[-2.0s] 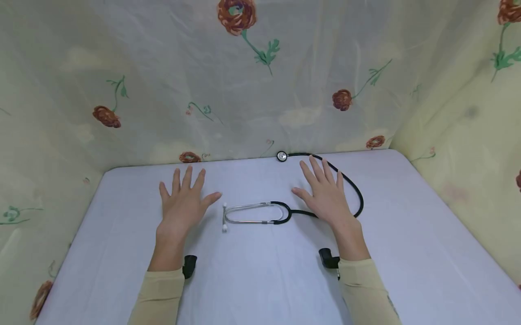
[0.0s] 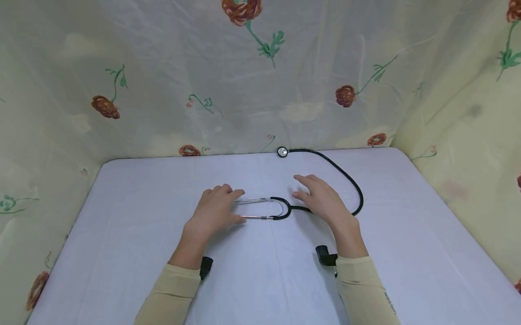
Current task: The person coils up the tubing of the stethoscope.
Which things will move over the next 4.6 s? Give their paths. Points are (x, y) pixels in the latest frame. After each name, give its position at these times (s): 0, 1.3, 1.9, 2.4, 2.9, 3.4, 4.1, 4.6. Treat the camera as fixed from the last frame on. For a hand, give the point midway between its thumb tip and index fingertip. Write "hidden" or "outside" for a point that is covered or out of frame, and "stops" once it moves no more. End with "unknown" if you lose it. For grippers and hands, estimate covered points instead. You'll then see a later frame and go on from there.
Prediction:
left hand: (255, 203) (258, 209) (256, 211) (256, 213) (258, 214) (259, 213) (263, 207) (265, 205)
right hand: (302, 184) (303, 200) (303, 206) (304, 206) (303, 203) stops

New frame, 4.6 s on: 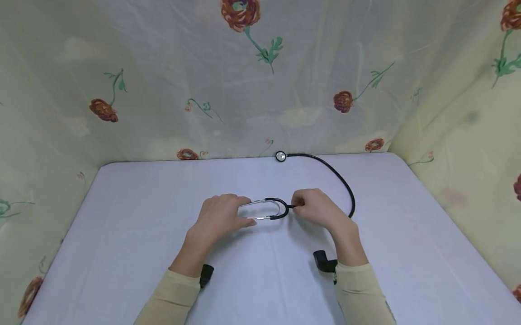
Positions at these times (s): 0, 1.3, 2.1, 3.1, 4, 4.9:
black and silver stethoscope: (287, 208) (282, 202) (286, 211) (296, 221) (296, 215) (292, 201)
left hand: (263, 209) (260, 209) (268, 214) (281, 222) (283, 217) (279, 209)
right hand: (303, 205) (302, 193) (292, 195) (290, 201) (283, 199) (284, 197)

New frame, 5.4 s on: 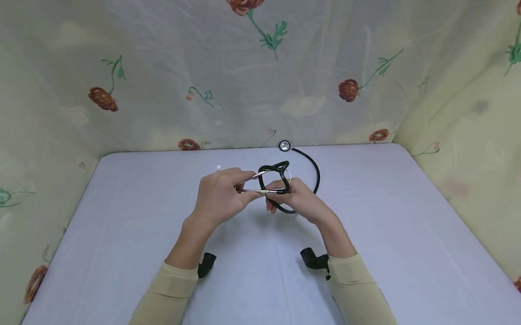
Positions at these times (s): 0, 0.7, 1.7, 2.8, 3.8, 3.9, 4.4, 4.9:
black and silver stethoscope: (282, 170) (271, 161) (268, 168) (285, 196) (289, 201) (290, 201) (291, 198) (288, 185)
left hand: (270, 185) (259, 178) (257, 183) (275, 208) (280, 213) (280, 213) (283, 209) (281, 199)
right hand: (276, 195) (274, 204) (284, 201) (294, 184) (292, 187) stops

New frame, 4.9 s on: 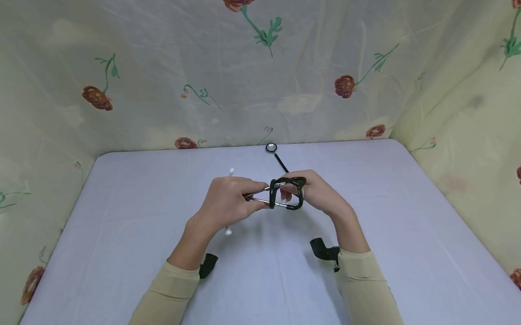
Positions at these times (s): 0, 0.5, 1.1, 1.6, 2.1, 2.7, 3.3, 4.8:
black and silver stethoscope: (285, 182) (277, 171) (272, 163) (257, 155) (249, 156) (244, 159) (239, 162) (259, 188)
left hand: (278, 197) (273, 189) (270, 182) (261, 174) (256, 173) (252, 174) (248, 173) (264, 196)
right hand: (289, 188) (282, 182) (282, 183) (277, 185) (278, 193) (274, 196) (275, 199) (281, 190)

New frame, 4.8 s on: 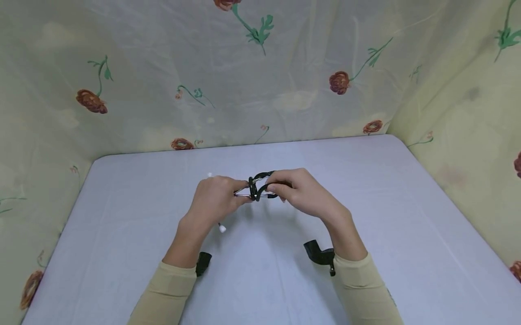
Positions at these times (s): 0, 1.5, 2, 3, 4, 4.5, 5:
black and silver stethoscope: (255, 187) (270, 201) (276, 206) (271, 189) (249, 167) (244, 166) (233, 161)
left hand: (260, 195) (274, 209) (276, 213) (275, 196) (258, 179) (254, 179) (246, 172)
right hand: (277, 189) (284, 183) (292, 190) (291, 176) (281, 182) (278, 182) (276, 185)

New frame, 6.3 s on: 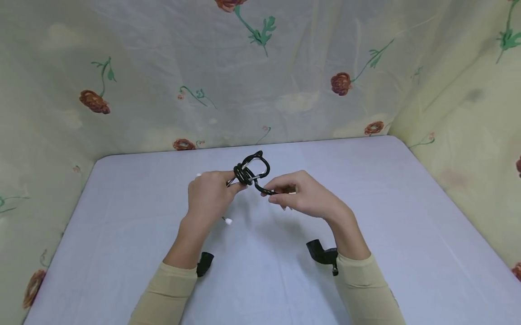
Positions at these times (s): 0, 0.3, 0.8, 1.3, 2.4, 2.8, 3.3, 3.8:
black and silver stethoscope: (245, 173) (248, 176) (259, 190) (271, 201) (277, 207) (274, 201) (268, 184) (260, 170)
left hand: (256, 181) (258, 184) (266, 197) (274, 209) (279, 214) (278, 208) (272, 196) (268, 181)
right hand: (276, 195) (277, 198) (281, 184) (288, 179) (292, 183) (291, 182) (292, 181) (285, 180)

